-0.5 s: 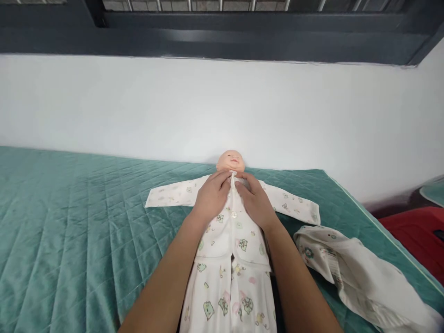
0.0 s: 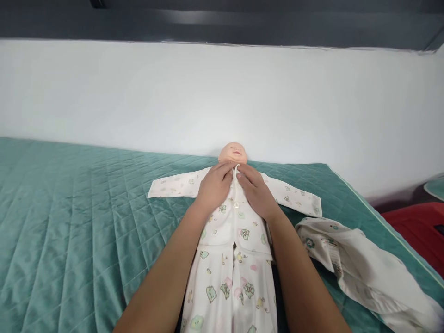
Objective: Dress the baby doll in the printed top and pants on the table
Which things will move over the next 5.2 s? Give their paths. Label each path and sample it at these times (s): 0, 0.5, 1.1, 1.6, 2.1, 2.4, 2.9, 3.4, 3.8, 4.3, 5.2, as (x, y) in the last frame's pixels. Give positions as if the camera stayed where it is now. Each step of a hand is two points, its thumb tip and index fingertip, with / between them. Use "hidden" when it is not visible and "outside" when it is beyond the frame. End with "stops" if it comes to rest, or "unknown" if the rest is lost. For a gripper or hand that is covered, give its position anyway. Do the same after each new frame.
pastel-print buttoned baby top: (236, 208) (234, 208) (234, 210) (236, 210) (234, 209) (234, 208) (234, 209) (234, 208) (233, 209) (234, 209) (194, 200)
left hand: (230, 170)/(241, 164) (233, 179)/(240, 179) (237, 183)/(237, 183) (236, 183)/(243, 183) (230, 197)/(233, 201) (232, 201)/(235, 205) (236, 206)/(232, 211) (231, 206)/(233, 208) (229, 207)/(233, 209) (234, 205)/(241, 202) (175, 190)/(181, 183)
right hand: (238, 173)/(231, 169) (248, 193)/(242, 183) (242, 196)/(237, 183) (243, 196)/(244, 185) (250, 198)/(243, 206) (248, 198)/(241, 205) (244, 198)/(240, 206) (240, 202)/(239, 206) (236, 205)/(235, 208) (234, 206)/(242, 203) (264, 193)/(273, 185)

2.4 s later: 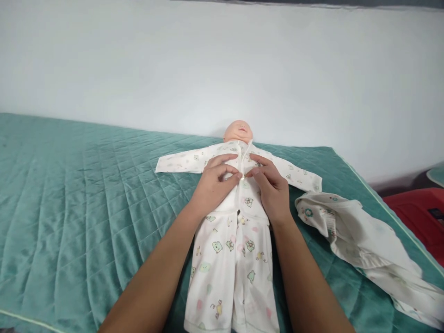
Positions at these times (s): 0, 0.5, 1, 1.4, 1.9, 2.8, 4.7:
pastel-print buttoned baby top: (240, 180) (240, 181) (240, 180) (239, 181) (240, 181) (200, 175) (275, 184)
left hand: (238, 174)/(241, 177) (242, 178)/(238, 183) (237, 178)/(239, 180) (235, 179)/(239, 181) (240, 177)/(247, 175) (182, 166)/(188, 159) (194, 156)/(201, 149)
right hand: (254, 170)/(247, 177) (250, 171)/(246, 178) (246, 174)/(245, 178) (242, 177)/(241, 179) (241, 177)/(248, 175) (269, 169)/(278, 163) unknown

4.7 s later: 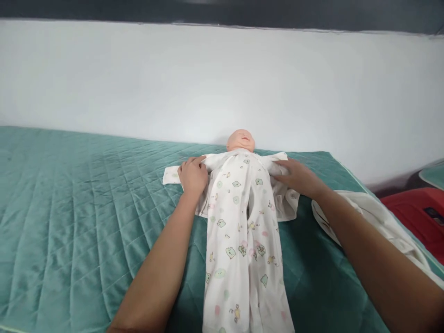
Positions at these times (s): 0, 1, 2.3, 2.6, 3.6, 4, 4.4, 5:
pastel-print buttoned baby top: (279, 190) (209, 192) (273, 190) (276, 193) (281, 196) (281, 190) stops
left hand: (200, 164)/(205, 157) (194, 163)/(203, 156) (195, 164)/(197, 160) (197, 168)/(201, 156) (273, 173)/(275, 166) (269, 161)/(272, 157) (262, 157)/(267, 154) (260, 167)/(260, 162)

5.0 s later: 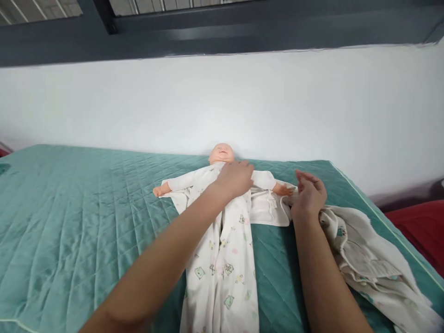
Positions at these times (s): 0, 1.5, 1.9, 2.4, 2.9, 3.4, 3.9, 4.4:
pastel-print baby pants: (222, 259) (221, 262) (223, 271) (222, 275) (221, 255) (223, 259) (223, 261) (228, 264)
left hand: (248, 180)/(249, 174) (227, 185)/(217, 195) (202, 208)/(195, 223) (206, 214)/(201, 211) (210, 192)/(207, 200) (211, 228)/(204, 233) (209, 227)/(205, 234) outside/(211, 264)
right hand: (296, 178)/(301, 174) (228, 197)/(234, 193) (240, 201)/(241, 206) (238, 238)/(244, 247) (232, 215)/(235, 212) (238, 224)/(237, 215) (226, 248)/(236, 242) (228, 256)/(239, 257)

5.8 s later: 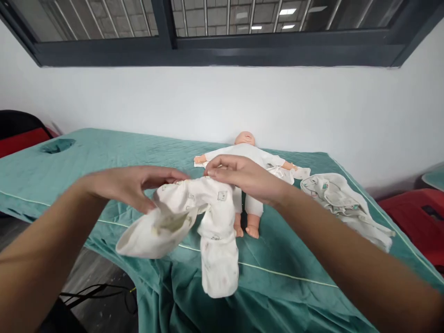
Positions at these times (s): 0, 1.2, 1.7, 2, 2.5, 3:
baby doll: (245, 166) (242, 161) (208, 148) (167, 153) (158, 157) (158, 157)
pastel-print buttoned baby top: (281, 173) (281, 173) (281, 173) (281, 173) (239, 173) (260, 167)
pastel-print baby pants: (194, 217) (206, 216) (206, 216) (206, 216) (206, 216) (216, 196)
left hand: (165, 204)/(188, 182) (240, 165)/(241, 170) (191, 145)/(201, 153) (151, 153)/(162, 162) (153, 156)/(149, 156) (230, 180)/(237, 175)

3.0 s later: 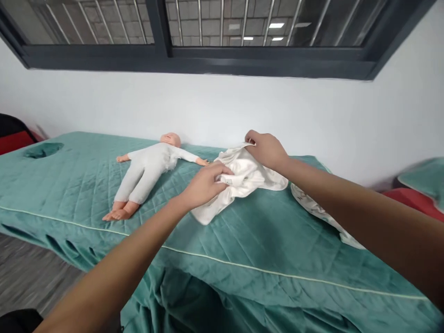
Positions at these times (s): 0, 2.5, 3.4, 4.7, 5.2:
white baby top with teal print: (319, 211) (319, 211) (320, 194) (246, 180) (254, 190)
white baby pants with teal print: hidden hidden hidden (269, 172) (354, 189)
left hand: (225, 182)/(231, 178) (158, 273)/(160, 256) (243, 190)/(248, 189) (234, 172)/(238, 173) (234, 174)/(233, 170)
right hand: (249, 146)/(245, 144) (281, 221)/(276, 218) (311, 203)/(322, 189) (260, 176)/(260, 171) (346, 191)/(339, 186)

